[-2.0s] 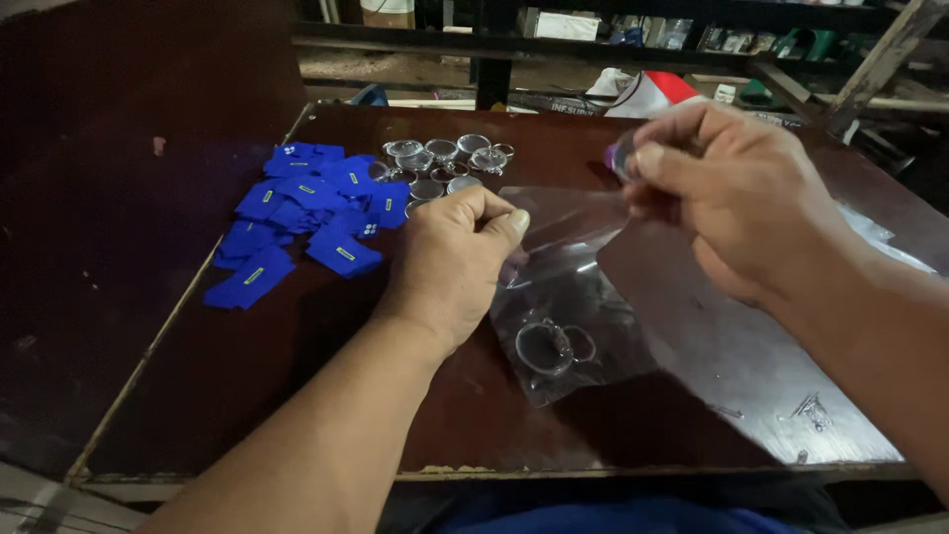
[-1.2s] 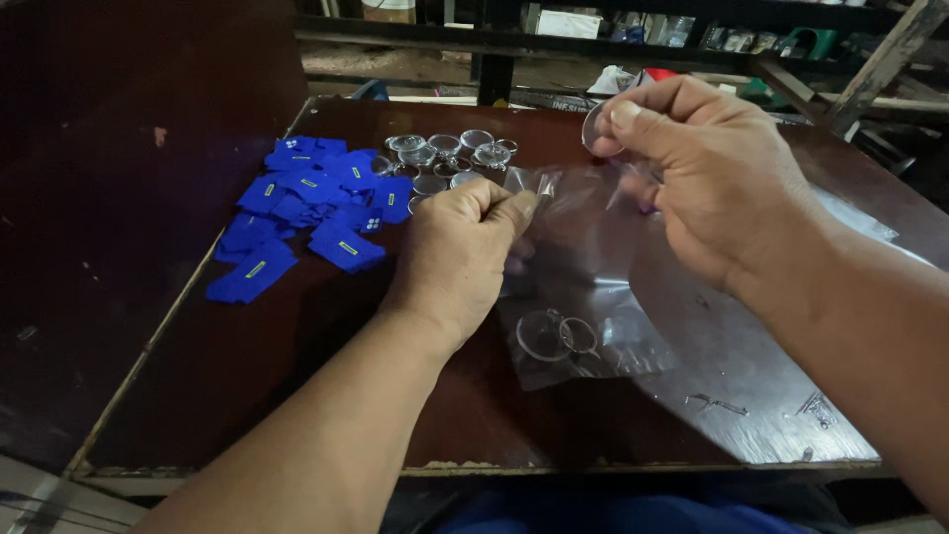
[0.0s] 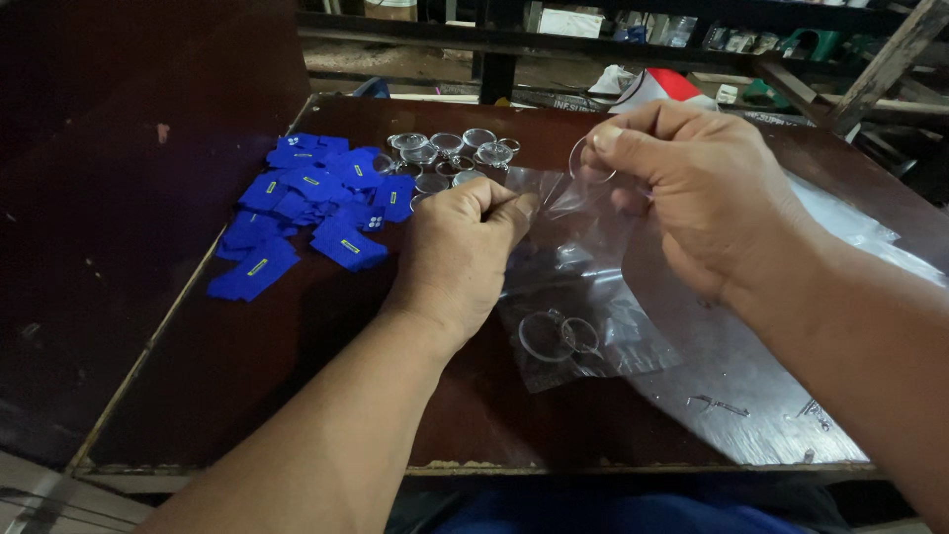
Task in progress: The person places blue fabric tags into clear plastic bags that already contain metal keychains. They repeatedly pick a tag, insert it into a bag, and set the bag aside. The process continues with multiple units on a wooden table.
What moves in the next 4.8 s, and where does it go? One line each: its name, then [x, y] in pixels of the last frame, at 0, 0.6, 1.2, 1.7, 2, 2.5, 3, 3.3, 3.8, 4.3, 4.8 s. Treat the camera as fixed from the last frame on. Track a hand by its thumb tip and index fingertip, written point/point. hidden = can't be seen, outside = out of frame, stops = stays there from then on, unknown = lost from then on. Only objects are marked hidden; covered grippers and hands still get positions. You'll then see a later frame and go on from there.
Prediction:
clear round plastic disc: [592, 159] [654, 349] [654, 349] [648, 339] [643, 266] [600, 123] [600, 145] [593, 166] [591, 171] [602, 312] [608, 312]
right hand: [593, 136]/[590, 144] [681, 149]/[648, 147] [651, 322]/[627, 312] [656, 360]/[632, 324] [650, 284]/[643, 257] [600, 100]/[605, 105] [601, 122]/[607, 132] [595, 144]/[599, 150] [593, 148]/[588, 163] [668, 136]/[628, 149] [611, 325]/[602, 294]

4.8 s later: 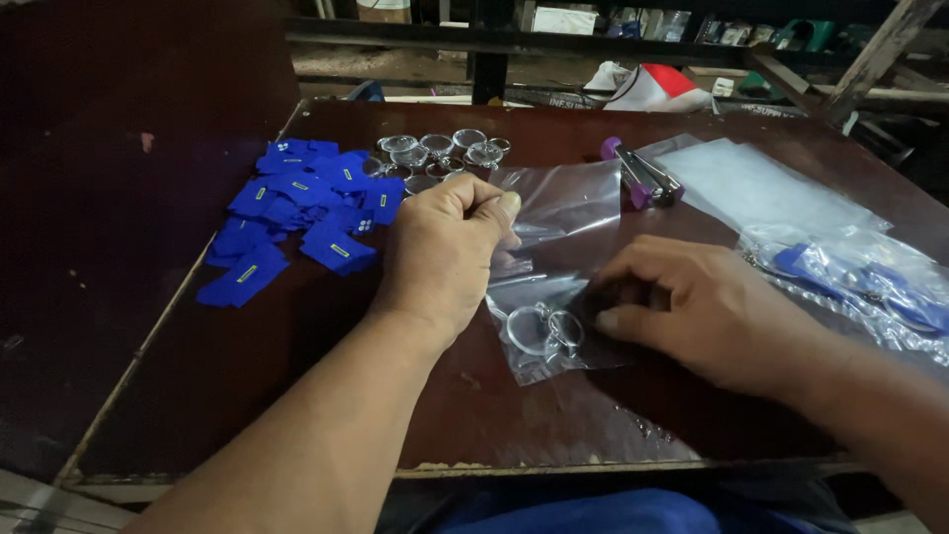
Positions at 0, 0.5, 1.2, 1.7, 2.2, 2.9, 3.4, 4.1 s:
clear round plastic disc: [601, 309] [631, 172] [584, 138] [595, 134] [587, 155] [591, 169] [591, 171] [590, 189]
right hand: [605, 322]/[596, 291] [649, 164]/[651, 157] [594, 122]/[596, 136] [604, 115]/[612, 123] [595, 135]/[594, 152] [594, 152]/[600, 161] [595, 153]/[605, 159] [592, 167]/[574, 138]

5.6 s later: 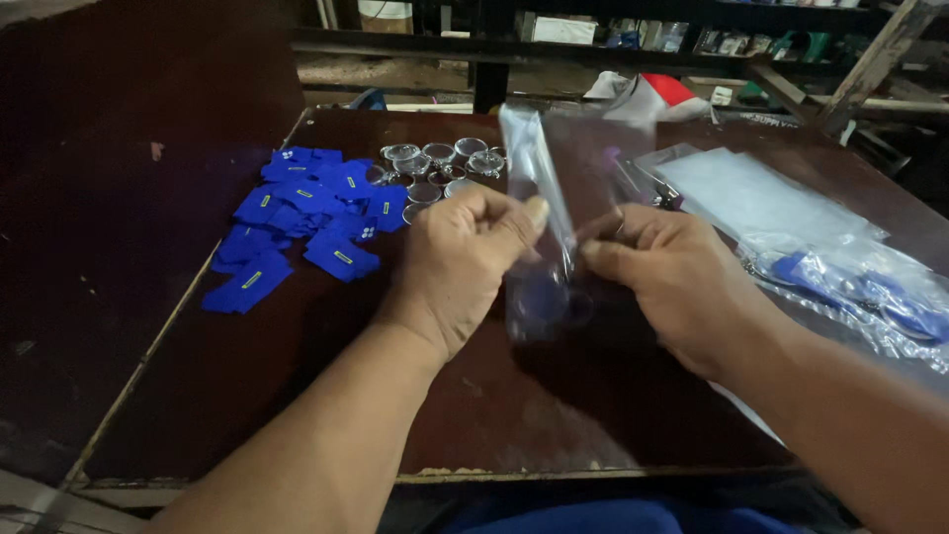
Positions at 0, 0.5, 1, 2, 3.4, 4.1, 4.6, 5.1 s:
clear plastic bag with keychain: [575, 225] [577, 257] [570, 226] [595, 272] [575, 269] stops
left hand: [544, 204]/[533, 231] [520, 180]/[527, 220] [531, 196]/[520, 199] [484, 152]/[520, 216] [357, 260]/[334, 251] [317, 224]/[313, 236] [314, 223]/[329, 205] [311, 227]/[335, 209]
right hand: [580, 250]/[570, 249] [596, 232]/[586, 234] [590, 215]/[590, 211] [587, 224]/[600, 230] [608, 235]/[606, 230] stops

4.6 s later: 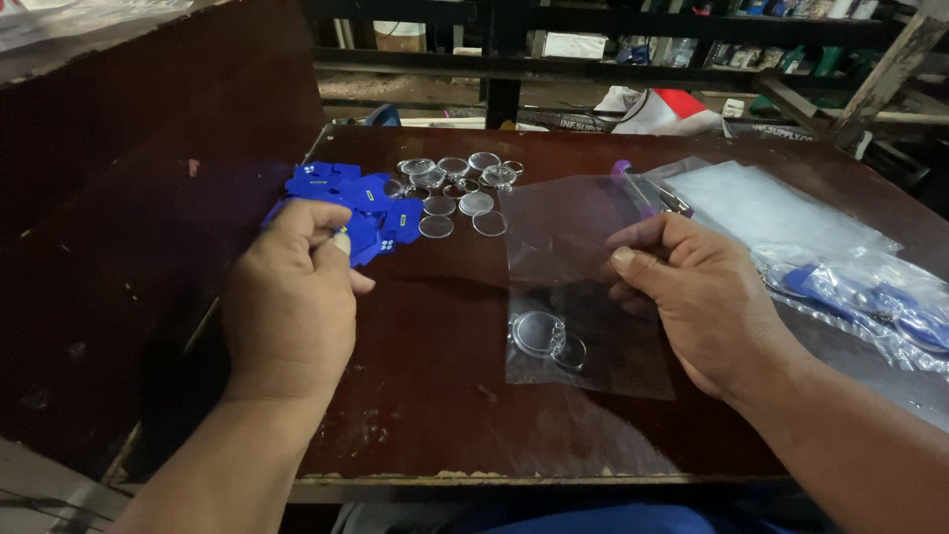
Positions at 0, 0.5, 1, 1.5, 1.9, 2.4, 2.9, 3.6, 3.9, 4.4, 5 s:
clear plastic bag with keychain: [586, 286] [586, 287] [585, 289] [583, 289] [585, 286] [583, 302] [582, 299] [579, 316] [576, 313] [578, 308] [581, 302]
blue fabric tag with yellow label: hidden hidden hidden [392, 228] [444, 217] [480, 221] [465, 200] [547, 247] [530, 233] [565, 245] [569, 254]
left hand: [337, 240]/[351, 223] [334, 244]/[356, 227] [321, 264]/[349, 214] [373, 221]/[373, 192] [426, 207]/[430, 189] [473, 222]/[463, 202] [457, 209]/[446, 197] [541, 255]/[537, 248] [512, 229]/[504, 260] [492, 198]/[503, 226] [521, 250]/[525, 260]
right hand: [618, 255]/[613, 248] [613, 256]/[609, 250] [612, 260]/[608, 249] [611, 260]/[609, 249] [611, 260]/[609, 246] [616, 261]/[606, 251] [618, 262]/[604, 251] [595, 271]/[578, 266] [602, 270]/[587, 260] [608, 258]/[591, 251] [611, 249]/[598, 260]

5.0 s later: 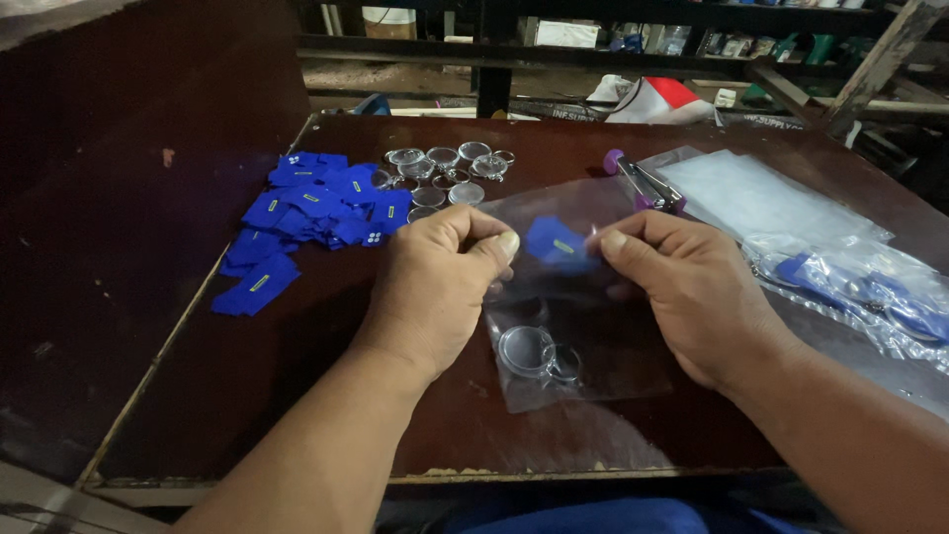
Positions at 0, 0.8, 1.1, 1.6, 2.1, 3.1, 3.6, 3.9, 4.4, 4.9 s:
blue fabric tag with yellow label: [560, 245] [582, 246] [578, 256] [578, 250] [581, 246] [611, 95] [567, 181] [566, 189] [575, 150] [573, 161]
left hand: [511, 241]/[515, 251] [521, 246]/[522, 266] [507, 226]/[511, 266] [526, 236]/[522, 250] [537, 252]/[529, 249] [531, 251]/[526, 266] [524, 245]/[522, 264] [527, 245]/[520, 261] [529, 246]/[523, 264] [522, 239]/[513, 274]
right hand: [603, 239]/[590, 251] [616, 231]/[620, 239] [614, 234]/[609, 250] [616, 234]/[613, 244] [614, 230]/[617, 241] [642, 115]/[644, 96] [593, 174]/[595, 175] [596, 181]/[598, 188] [606, 148]/[613, 161] [601, 158]/[605, 167]

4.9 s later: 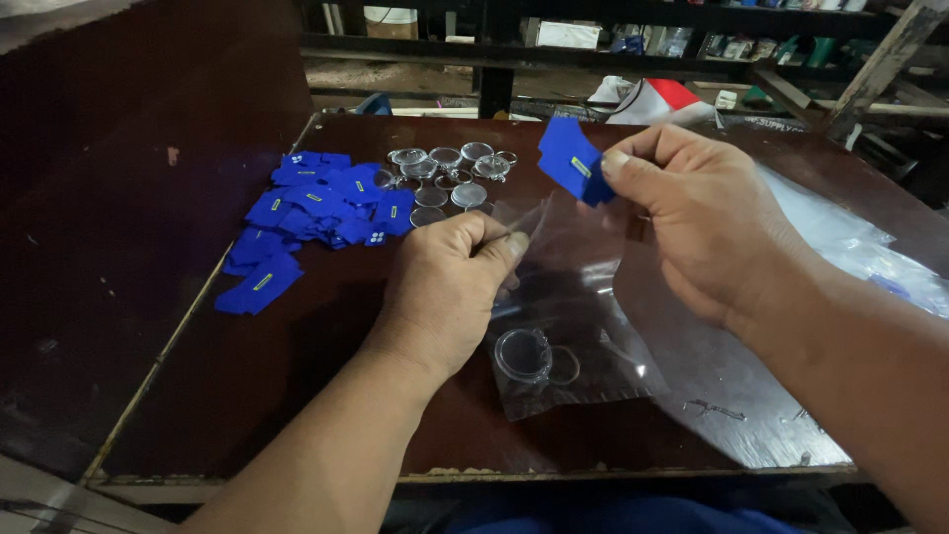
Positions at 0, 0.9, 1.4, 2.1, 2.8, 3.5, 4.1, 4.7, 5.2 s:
blue fabric tag with yellow label: [575, 162] [564, 177] [560, 280] [560, 280] [577, 306] [612, 289] [623, 265] [665, 187] [573, 156]
right hand: [604, 159]/[608, 168] [594, 170]/[598, 164] [631, 177]/[608, 177] [634, 264]/[620, 248] [596, 311]/[591, 284] [618, 293]/[622, 272] [637, 276]/[626, 257] [682, 208]/[684, 203] [602, 163]/[596, 158]

